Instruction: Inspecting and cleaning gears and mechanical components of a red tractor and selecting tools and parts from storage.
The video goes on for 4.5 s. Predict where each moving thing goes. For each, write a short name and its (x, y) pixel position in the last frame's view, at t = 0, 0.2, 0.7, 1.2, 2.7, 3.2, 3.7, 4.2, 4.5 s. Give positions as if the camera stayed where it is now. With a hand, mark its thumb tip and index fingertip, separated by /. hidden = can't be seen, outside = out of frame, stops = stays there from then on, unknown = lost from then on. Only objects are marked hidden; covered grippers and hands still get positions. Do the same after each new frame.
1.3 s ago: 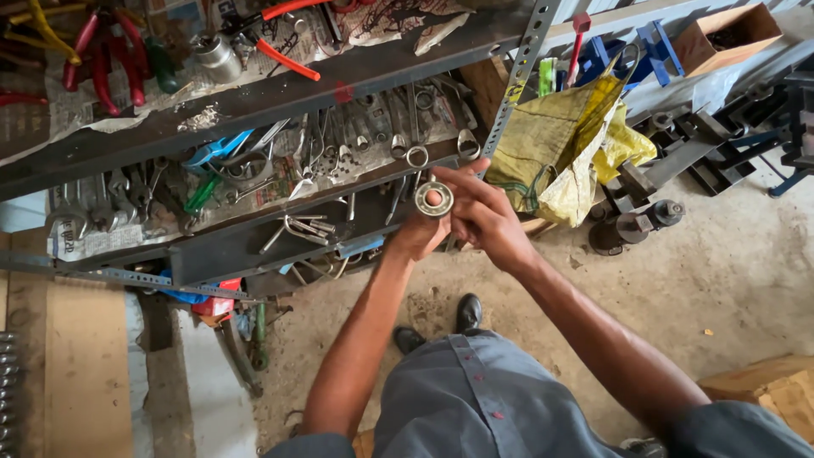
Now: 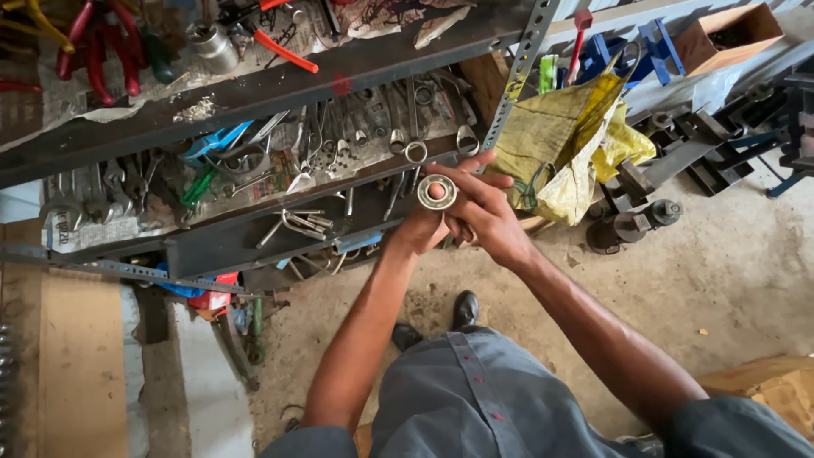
round metal ball bearing: (436, 192) (415, 184) (415, 185) (420, 193) (418, 197) (428, 198) stops
left hand: (444, 191)/(491, 155) (412, 186)/(471, 146) (409, 185)/(470, 147) (440, 193)/(480, 153) (425, 204)/(471, 162) (432, 202)/(477, 169) (424, 209)/(484, 170) (431, 214)/(484, 168) (425, 217)/(482, 172)
right hand: (449, 203)/(432, 169) (469, 222)/(446, 208) (471, 222)/(446, 211) (476, 214)/(457, 206) (472, 210)/(450, 180) (467, 203)/(442, 175) (453, 209)/(426, 185) (459, 212)/(433, 189) (457, 210)/(436, 186)

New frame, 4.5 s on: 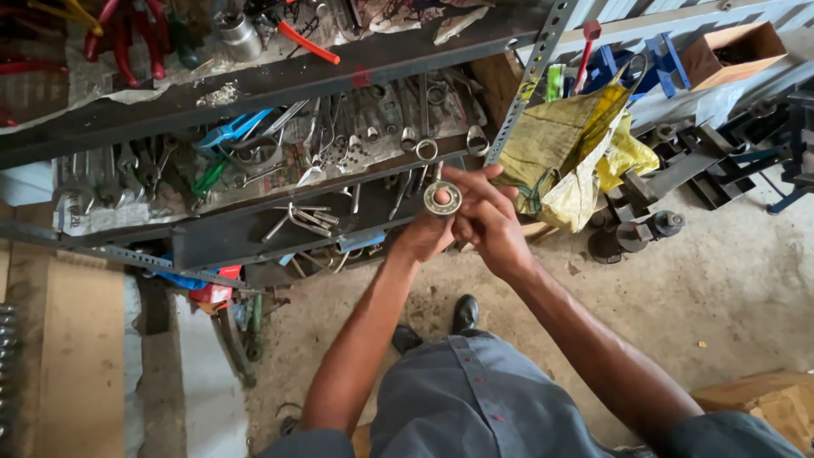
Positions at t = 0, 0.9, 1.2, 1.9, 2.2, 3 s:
round metal ball bearing: (443, 197) (442, 196) (438, 198) (470, 206) (452, 199) (442, 194)
left hand: (439, 209)/(495, 169) (438, 205)/(494, 166) (444, 212)/(491, 167) (468, 217)/(483, 165) (458, 201)/(475, 162) (450, 219)/(488, 161)
right hand: (469, 204)/(449, 181) (466, 211)/(444, 177) (481, 208)/(459, 177) (457, 215)/(465, 190) (470, 198)/(464, 181) (452, 218)/(463, 177)

